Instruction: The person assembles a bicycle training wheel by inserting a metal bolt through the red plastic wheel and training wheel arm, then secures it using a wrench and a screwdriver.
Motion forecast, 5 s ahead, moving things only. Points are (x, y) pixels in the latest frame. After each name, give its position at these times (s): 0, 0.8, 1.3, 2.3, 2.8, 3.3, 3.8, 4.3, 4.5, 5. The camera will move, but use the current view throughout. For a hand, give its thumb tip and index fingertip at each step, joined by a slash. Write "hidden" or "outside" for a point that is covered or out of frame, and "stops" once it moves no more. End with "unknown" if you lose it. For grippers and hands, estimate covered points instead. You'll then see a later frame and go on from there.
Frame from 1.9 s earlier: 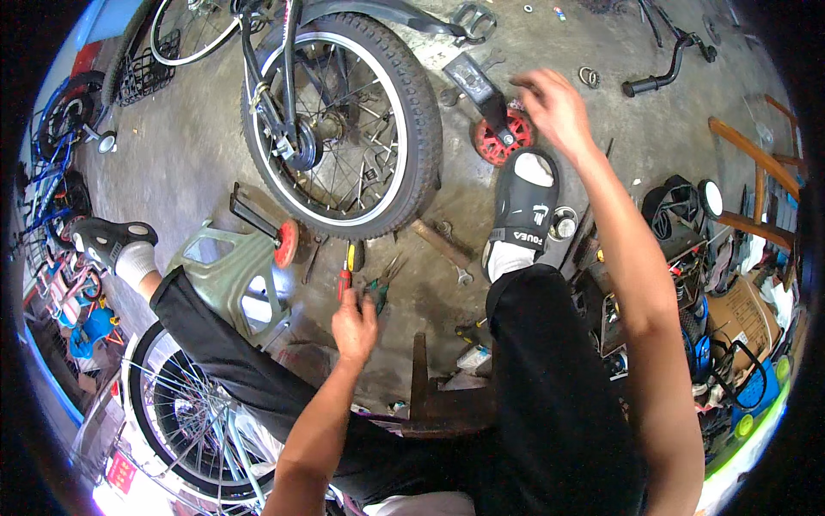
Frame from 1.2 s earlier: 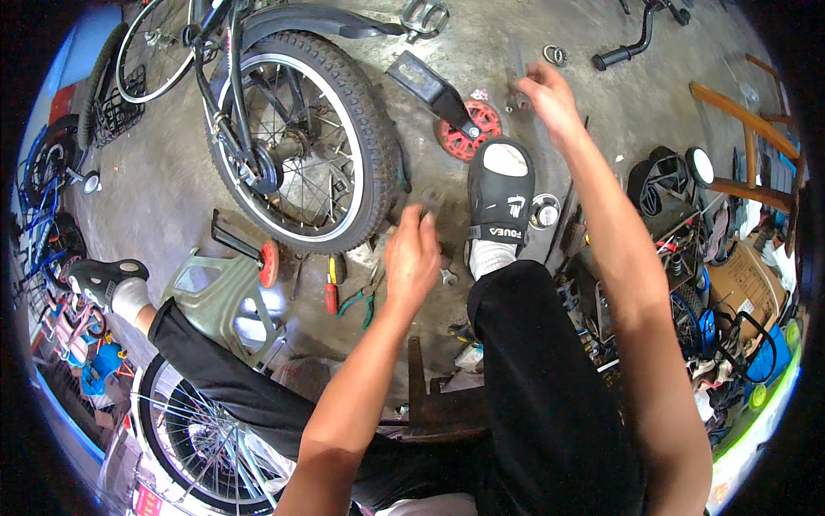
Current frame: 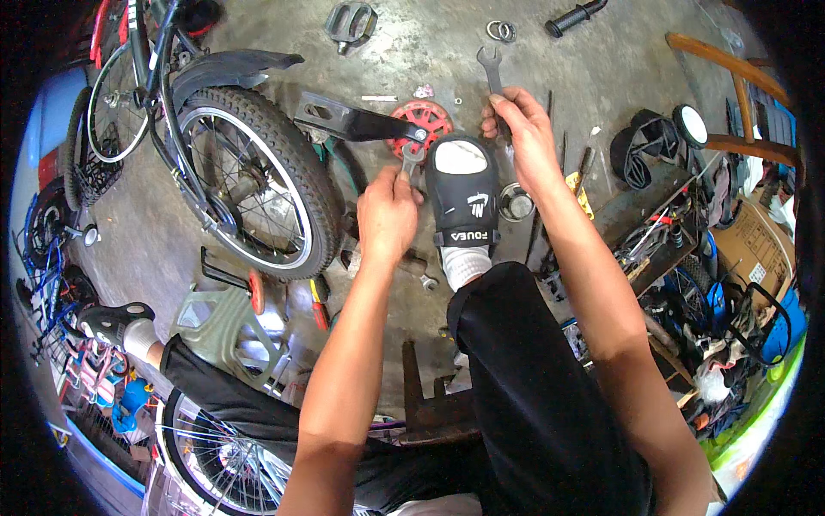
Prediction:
red plastic training wheel: (420, 128) (423, 128) (515, 94) (424, 183) (433, 184) (446, 183) (478, 207) (385, 114) (393, 116) (392, 118)
black metal training wheel arm: (353, 121) (365, 89) (418, 57) (376, 96) (367, 106) (374, 110) (400, 136) (373, 137) (395, 159) (381, 167)
long open-ended steel wrench: (496, 93) (508, 94) (508, 110) (504, 178) (584, 98) (507, 128) (523, 93) (508, 86) stops
dark open-ended steel wrench: (407, 168) (397, 118) (398, 122) hidden hidden hidden hidden hidden hidden hidden
left hand: (402, 174)/(405, 175) (415, 113)/(384, 113) (370, 45)/(406, 86) (368, 120)/(398, 122) (368, 124)/(395, 125) (381, 120)/(409, 121) (392, 130)/(417, 141) (370, 134)/(351, 122) (390, 155)/(375, 134) (385, 149)/(374, 135)
right hand: (496, 98)/(490, 98) (519, 101)/(506, 94) (551, 97)/(543, 75) (488, 199)/(485, 152) (576, 97)/(571, 90) (523, 105)/(526, 129) (542, 93)/(528, 101) (533, 224)/(526, 223) (542, 239)/(535, 236) (626, 272)/(618, 271)

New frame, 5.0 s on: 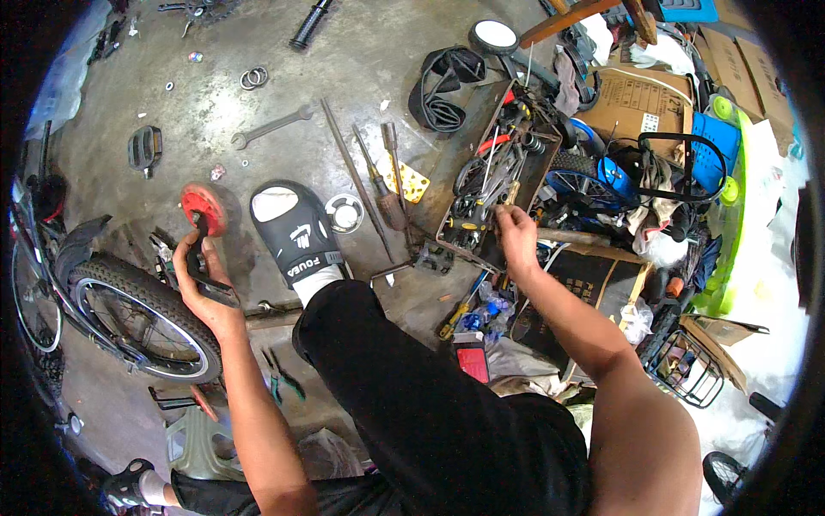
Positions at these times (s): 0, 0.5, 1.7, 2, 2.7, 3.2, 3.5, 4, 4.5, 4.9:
red plastic training wheel: (204, 210) (202, 209) (253, 157) (247, 162) (244, 185) (248, 187) (246, 192) (241, 181) (249, 165) (249, 153)
black metal training wheel arm: (200, 262) (201, 261) (181, 211) (180, 221) (181, 231) (189, 238) (188, 234) (193, 233) (193, 215) (194, 206)
dark open-ended steel wrench: hidden hidden (217, 234) (218, 238) (230, 247) (249, 250) (253, 259) (260, 242) (260, 234) (245, 215)
small steel combination wrench: hidden (499, 214) (273, 142) (271, 147) (263, 180) (253, 179) (247, 184) (236, 170) (259, 172) (276, 175)
left hand: (205, 242)/(193, 235) (206, 242)/(193, 235) (174, 201)/(198, 206) (173, 210)/(193, 212) (178, 215)/(193, 217) (196, 214)/(208, 219) (202, 205)/(214, 211) (204, 208)/(214, 206) (191, 192)/(208, 191) (201, 173)/(216, 182)
right hand: (498, 208)/(492, 212) (498, 200)/(495, 211) (276, 148)/(270, 137) (270, 157)/(264, 145) (271, 189)/(248, 174) (282, 179)/(240, 176) (274, 187)/(235, 181) (277, 184)/(221, 163) (277, 188)/(247, 146) (264, 169)/(259, 146)

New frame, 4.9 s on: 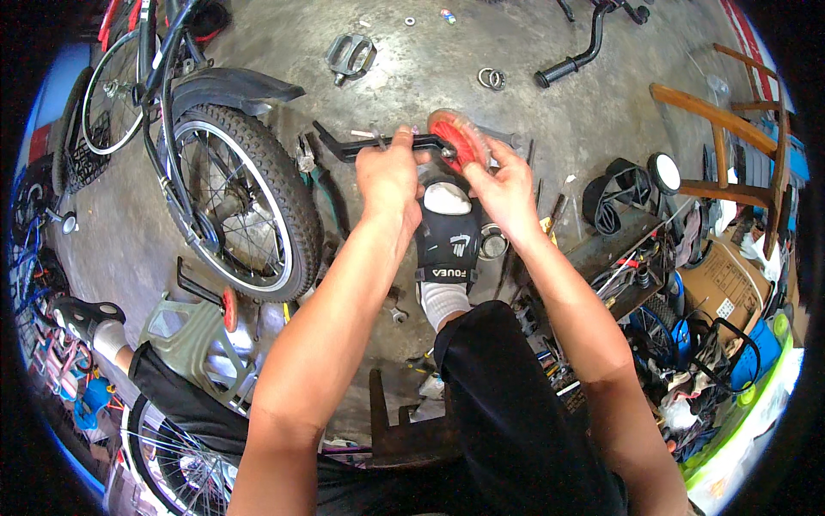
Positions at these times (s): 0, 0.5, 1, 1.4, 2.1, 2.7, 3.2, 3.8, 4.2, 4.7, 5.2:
red plastic training wheel: (460, 142) (472, 140) (466, 146) (472, 152) (479, 161) (451, 132) (478, 132) (473, 131) (487, 116) (495, 72) (174, 438)
black metal training wheel arm: (374, 146) (401, 82) (386, 93) (392, 91) (399, 97) (364, 143) (460, 130) (466, 119) (470, 112) (461, 110) (217, 454)
dark open-ended steel wrench: (423, 192) (432, 158) (436, 151) (446, 157) (457, 165) (436, 187) hidden hidden hidden (455, 93) (198, 452)
small steel combination wrench: (479, 181) (489, 194) (475, 203) (477, 206) hidden hidden (474, 187) (468, 184) hidden hidden hidden
left hand: (406, 124)/(408, 140) (430, 169)/(419, 157) (435, 150)/(422, 147) (445, 158)/(436, 160) (451, 166)/(443, 168) (434, 152)/(447, 173) (445, 126)/(435, 116) (437, 120)/(441, 112) (453, 105)/(445, 99) (441, 104)/(415, 110) (204, 467)/(212, 437)
right hand: (468, 166)/(469, 142) (484, 157)/(479, 157) (471, 166)/(466, 164) (473, 173)/(469, 170) (502, 165)/(482, 185) (466, 149)/(445, 167) (494, 142)/(470, 150) (487, 137)/(466, 148) (499, 122)/(478, 132) (513, 99)/(495, 90) (211, 491)/(184, 408)

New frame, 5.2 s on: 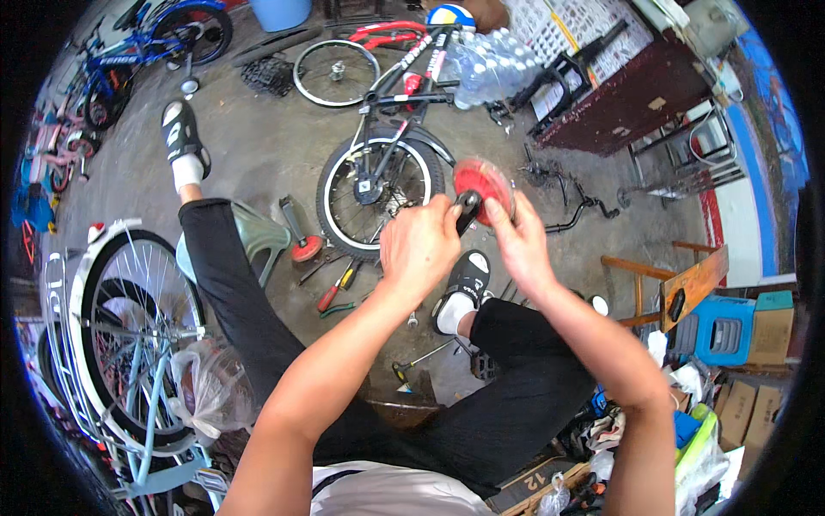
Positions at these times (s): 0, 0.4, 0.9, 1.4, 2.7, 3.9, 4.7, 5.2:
red plastic training wheel: (483, 190) (426, 304) (441, 305) (445, 300) (433, 305) (437, 305) (443, 301) (442, 300)
black metal training wheel arm: (464, 212) (409, 318) (408, 310) (423, 306) (403, 315) (417, 321) (420, 307) (422, 307)
dark open-ended steel wrench: (460, 205) (403, 315) (403, 310) hidden (399, 316) (403, 330) (414, 311) (415, 313)
left hand: (456, 210)/(446, 214) (402, 315)/(397, 320) (393, 313)/(393, 306) (403, 318)/(417, 302) (390, 312)/(392, 307) (414, 318)/(420, 330) (408, 317)/(412, 302) (412, 314)/(412, 311)
right hand: (489, 202)/(490, 190) (426, 317)/(432, 302) (445, 310)/(447, 300) (449, 309)/(446, 306) (434, 314)/(443, 301) (438, 314)/(448, 303) (445, 310)/(450, 304) (444, 309)/(449, 301)

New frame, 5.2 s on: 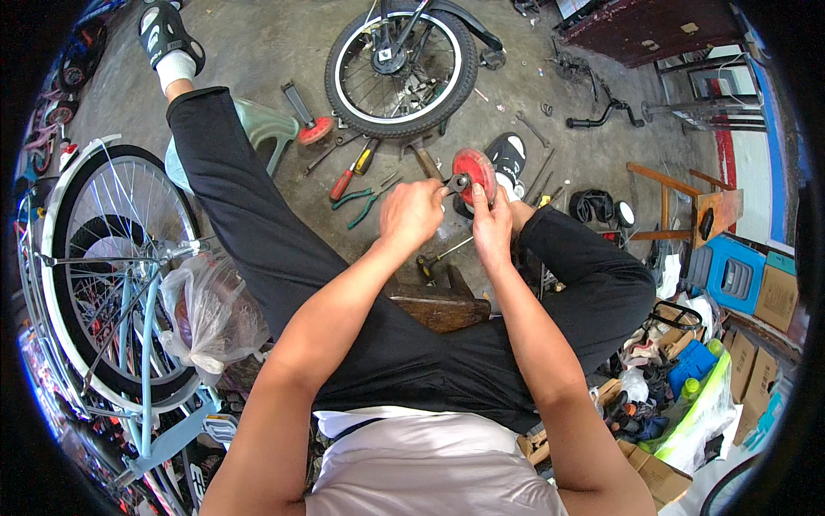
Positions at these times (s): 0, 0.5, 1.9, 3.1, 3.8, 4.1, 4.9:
dark open-ended steel wrench: (443, 192) (432, 188) (434, 187) (426, 187) (443, 182) (428, 213) (445, 184)
left hand: (440, 193)/(438, 190) (425, 195)/(426, 182) (423, 193)/(429, 181) (417, 194)/(421, 179) (424, 188)/(440, 175) (438, 199)/(444, 214) (428, 196)/(438, 184)

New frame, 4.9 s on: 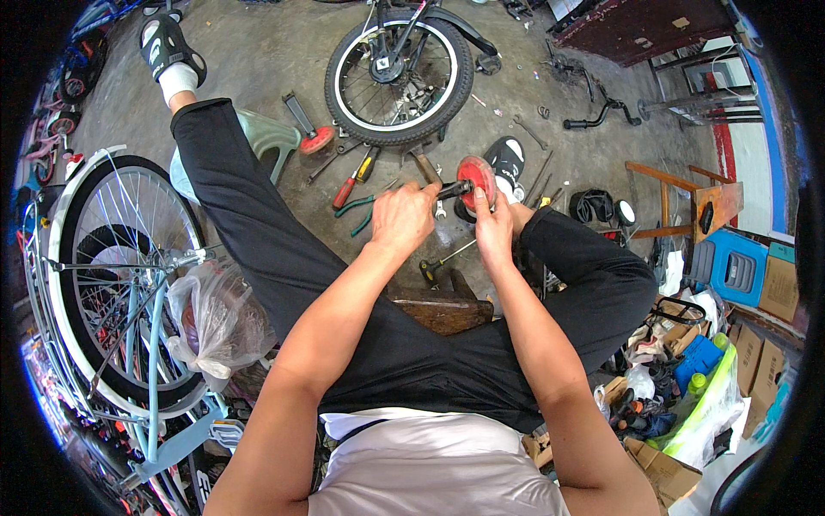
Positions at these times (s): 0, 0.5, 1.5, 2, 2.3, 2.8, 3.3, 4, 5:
red plastic training wheel: (476, 184) (472, 187) (458, 189) (460, 210) (456, 211) (454, 213) (452, 214) (452, 215) (467, 209)
black metal training wheel arm: (449, 192) (434, 195) (401, 203) (401, 212) (397, 217) (395, 217) (394, 219) (437, 217) (405, 204)
dark open-ended steel wrench: (445, 188) (389, 186) hidden hidden hidden hidden hidden hidden hidden
left hand: (428, 201)/(438, 189) (396, 188)/(385, 187) (444, 196)/(437, 193) (447, 207)/(433, 211) (446, 206)/(433, 212) (444, 205)/(431, 213) (444, 204)/(427, 214) (435, 197)/(422, 208) (395, 197)/(379, 200)
right hand: (478, 191)/(485, 185) (475, 193)/(482, 186) (460, 198)/(466, 193) (461, 213)/(466, 212) (457, 214)/(461, 211) (457, 215)/(458, 214) (456, 216)/(457, 215) (456, 215)/(457, 215) (469, 214)/(467, 220)

